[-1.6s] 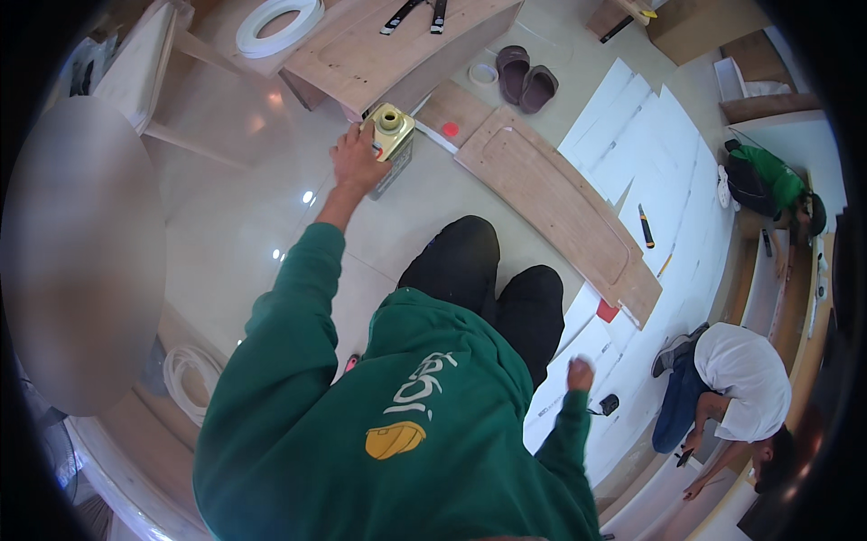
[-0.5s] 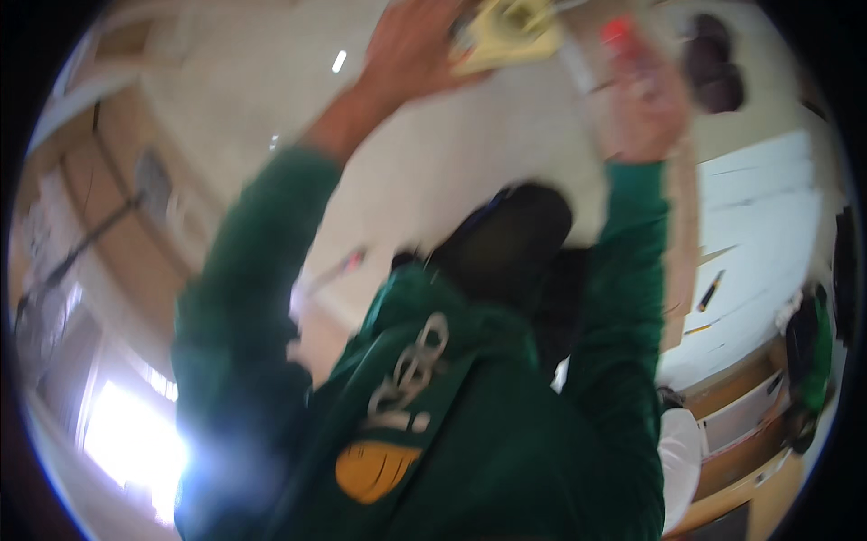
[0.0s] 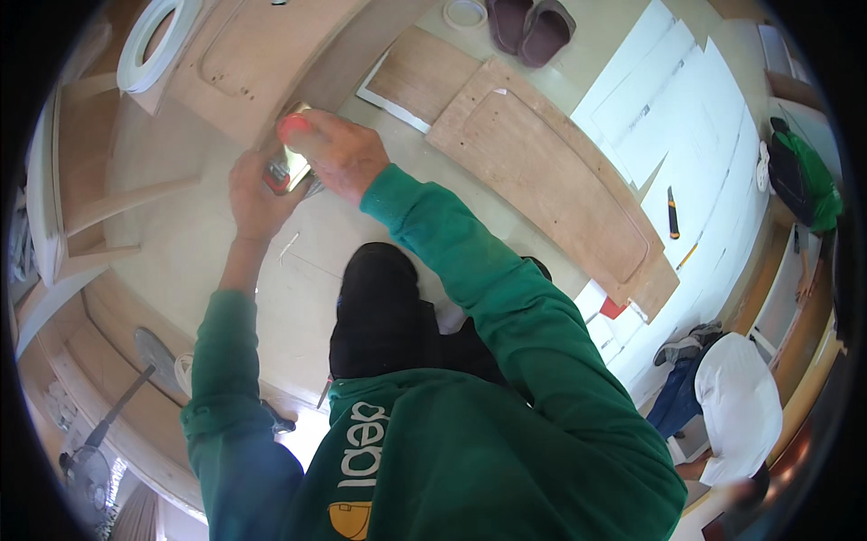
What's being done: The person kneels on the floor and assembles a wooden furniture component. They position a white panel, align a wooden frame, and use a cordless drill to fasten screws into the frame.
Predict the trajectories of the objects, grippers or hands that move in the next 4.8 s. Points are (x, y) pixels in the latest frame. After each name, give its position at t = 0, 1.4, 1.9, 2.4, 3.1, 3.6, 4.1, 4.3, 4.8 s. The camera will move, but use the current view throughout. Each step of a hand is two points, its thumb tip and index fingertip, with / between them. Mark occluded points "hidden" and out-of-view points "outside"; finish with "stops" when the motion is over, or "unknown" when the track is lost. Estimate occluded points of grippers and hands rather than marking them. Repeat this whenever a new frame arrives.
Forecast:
gold and black metal can: (294, 160) (320, 148) (308, 167) stops
red plastic cap: (293, 127) (309, 140) stops
black and yellow cordless drill: hidden hidden (248, 445) (248, 445) (256, 411) outside (606, 452) (631, 356) (559, 140)
left hand: (306, 178)/(280, 148) (321, 181)/(306, 144) (279, 371)/(284, 370) (276, 392)/(269, 391) (247, 408)/(241, 405) (242, 464)/(228, 455) (504, 441)/(523, 426) (492, 322)/(498, 304) (466, 124)/(450, 101)
right hand: (306, 149)/(291, 136) (338, 151)/(315, 138) (457, 235)/(458, 211) (610, 320)/(621, 306) (416, 386)/(418, 366) (334, 452)/(327, 419) (560, 412)/(581, 387) (588, 339)/(621, 321) (537, 165)/(543, 155)

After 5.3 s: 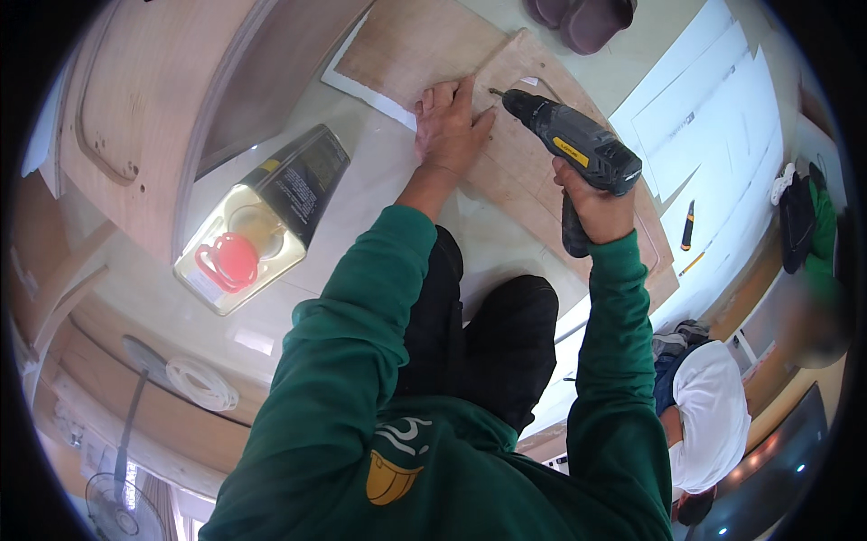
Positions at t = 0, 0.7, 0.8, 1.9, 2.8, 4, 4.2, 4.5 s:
black and yellow cordless drill: (576, 143) (573, 152) (574, 149) (558, 107) (600, 202) (612, 221) (595, 258) (584, 272)
small dark screw: hidden hidden hidden hidden hidden (471, 84) (401, 68) (342, 54)
left hand: (492, 116)/(471, 81) (493, 120)/(474, 84) (493, 119)/(473, 83) (495, 116)/(477, 83) (480, 99)/(490, 79) (494, 84)/(486, 78) (434, 55)/(427, 49) unknown
right hand: (558, 166)/(567, 143) (562, 172)/(570, 148) (562, 171)/(570, 147) (554, 134)/(557, 104) (548, 128)/(550, 103) (587, 229)/(595, 211) (572, 265)/(582, 249) (553, 273)/(562, 257)

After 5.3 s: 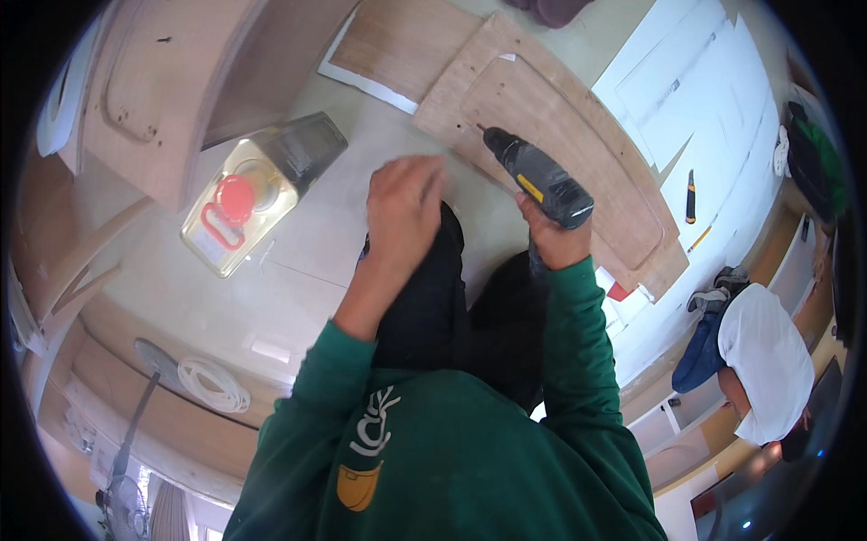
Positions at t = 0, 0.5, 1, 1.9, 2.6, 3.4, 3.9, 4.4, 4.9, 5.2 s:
black and yellow cordless drill: (542, 181) (519, 185) (507, 138) (516, 137) (514, 129) (573, 142) (579, 101) (587, 85) (570, 98) (594, 71)
small dark screw: hidden hidden hidden (462, 123) (466, 119) hidden hidden (158, 88) stops
left hand: (439, 179)/(436, 162) (448, 133)/(420, 103) (453, 134)/(428, 103) (460, 125)/(435, 93) (459, 124)/(466, 114) (462, 123)/(459, 118) (190, 123)/(180, 106) (150, 103)/(140, 94) (480, 86)/(460, 53) (483, 96)/(461, 65)
right hand: (522, 197)/(532, 181) (502, 205)/(515, 176) (510, 159)/(506, 139) (507, 164)/(516, 139) (505, 155)/(512, 135) (556, 167)/(559, 152) (562, 116)/(569, 109) (574, 101)/(580, 94) (602, 120)/(576, 63) (583, 89)/(583, 76)

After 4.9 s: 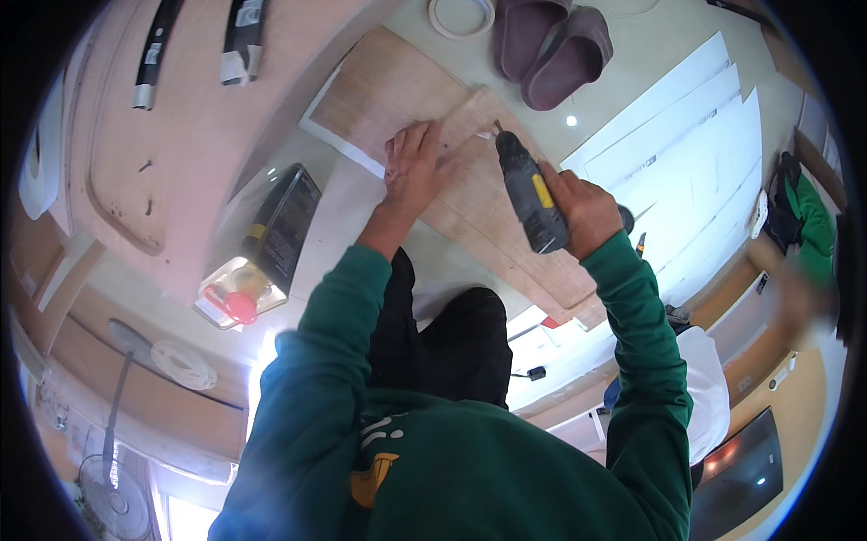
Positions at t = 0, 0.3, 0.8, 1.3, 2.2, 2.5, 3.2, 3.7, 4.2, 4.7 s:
black and yellow cordless drill: (531, 193) (564, 169) (540, 176) (552, 170) (548, 234) (583, 286) (595, 266) (610, 248) (614, 242) (615, 255)
left hand: (452, 157)/(439, 122) (454, 160)/(439, 126) (456, 162)/(438, 131) (454, 160)/(439, 128) (483, 120)/(484, 113) (462, 102)/(458, 99) (108, 169)/(94, 163) (105, 183)/(76, 181) (513, 233)/(519, 213) (565, 215)/(571, 208)
right hand: (556, 215)/(547, 162) (546, 187)/(552, 170) (538, 195)/(545, 162) (543, 187)/(548, 171) (531, 246)/(540, 233) (567, 291)/(574, 283) (585, 277)/(597, 262) (593, 258)/(599, 249) (597, 258)/(604, 245) (599, 268)/(603, 259)

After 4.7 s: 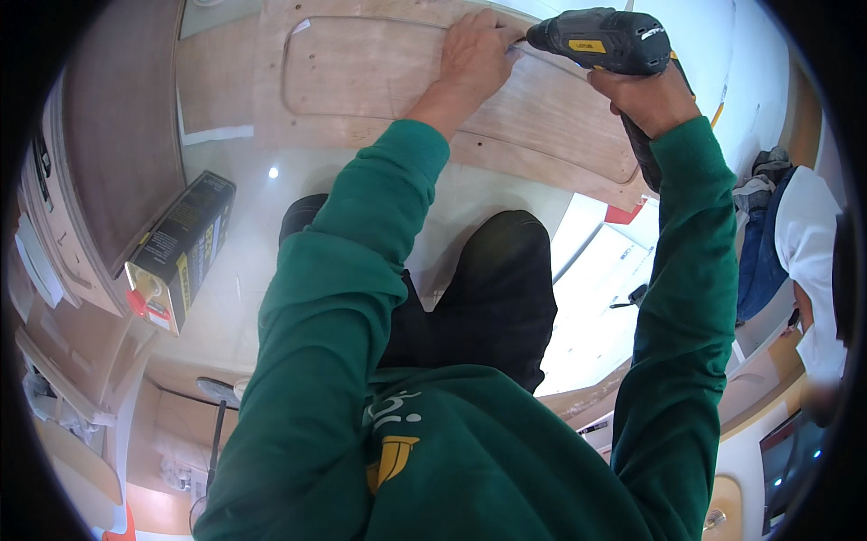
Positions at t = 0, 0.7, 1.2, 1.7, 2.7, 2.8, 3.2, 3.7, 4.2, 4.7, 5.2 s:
black and yellow cordless drill: (603, 43) (614, 74) (575, 212) (540, 203) (523, 198) (526, 191) (542, 187) (534, 197) (545, 199) (542, 203) (585, 264)
left hand: (515, 46)/(517, 34) (522, 42)/(516, 36) (168, 144)/(169, 127) (86, 280)/(78, 283) (455, 140)/(457, 127) (460, 143)/(462, 131) (461, 142)/(462, 133) (461, 141)/(461, 132) (464, 142)/(464, 133) (481, 156)/(491, 146) (490, 139)/(489, 136)
right hand: (592, 73)/(598, 64) (598, 96)/(604, 82) (557, 230)/(566, 208) (526, 224)/(535, 204) (511, 218)/(519, 181) (527, 214)/(527, 171) (533, 214)/(536, 186) (524, 216)/(530, 192) (531, 223)/(538, 197) (525, 228)/(531, 201) (563, 281)/(571, 268)

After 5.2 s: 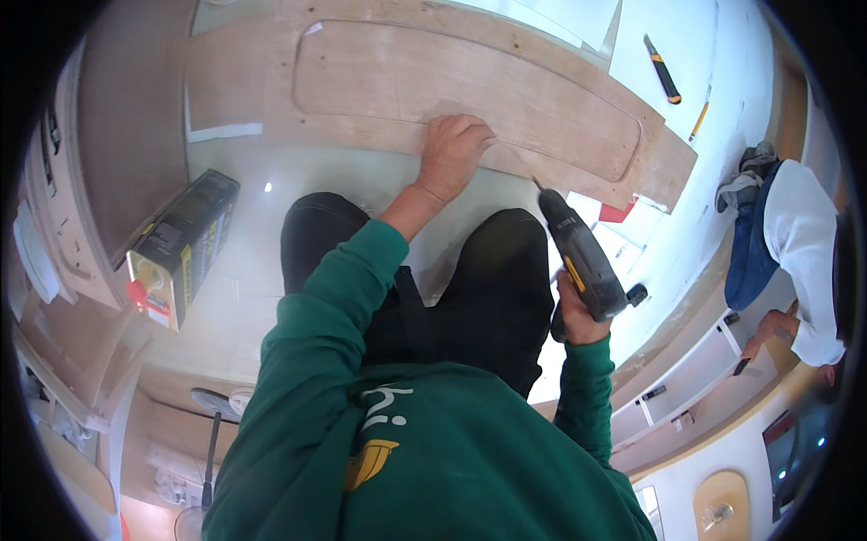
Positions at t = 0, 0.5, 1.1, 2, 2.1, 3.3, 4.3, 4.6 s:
black and yellow cordless drill: (583, 257) (592, 267) (616, 257) (637, 246) (639, 247) (643, 237) (636, 233) (650, 247)
left hand: (489, 141)/(489, 138) (65, 262)/(59, 256) (209, 189)/(192, 175) (589, 191)/(594, 180) (589, 193)/(593, 182) (592, 191)/(595, 183) (586, 189)/(599, 184) (595, 195)/(603, 191)
right hand: (562, 274)/(570, 262) (576, 279)/(579, 274) (597, 261)/(610, 253) (638, 255)/(648, 226) (641, 256)/(649, 225) (639, 249)/(645, 230) (630, 256)/(639, 233) (641, 262)/(648, 243)

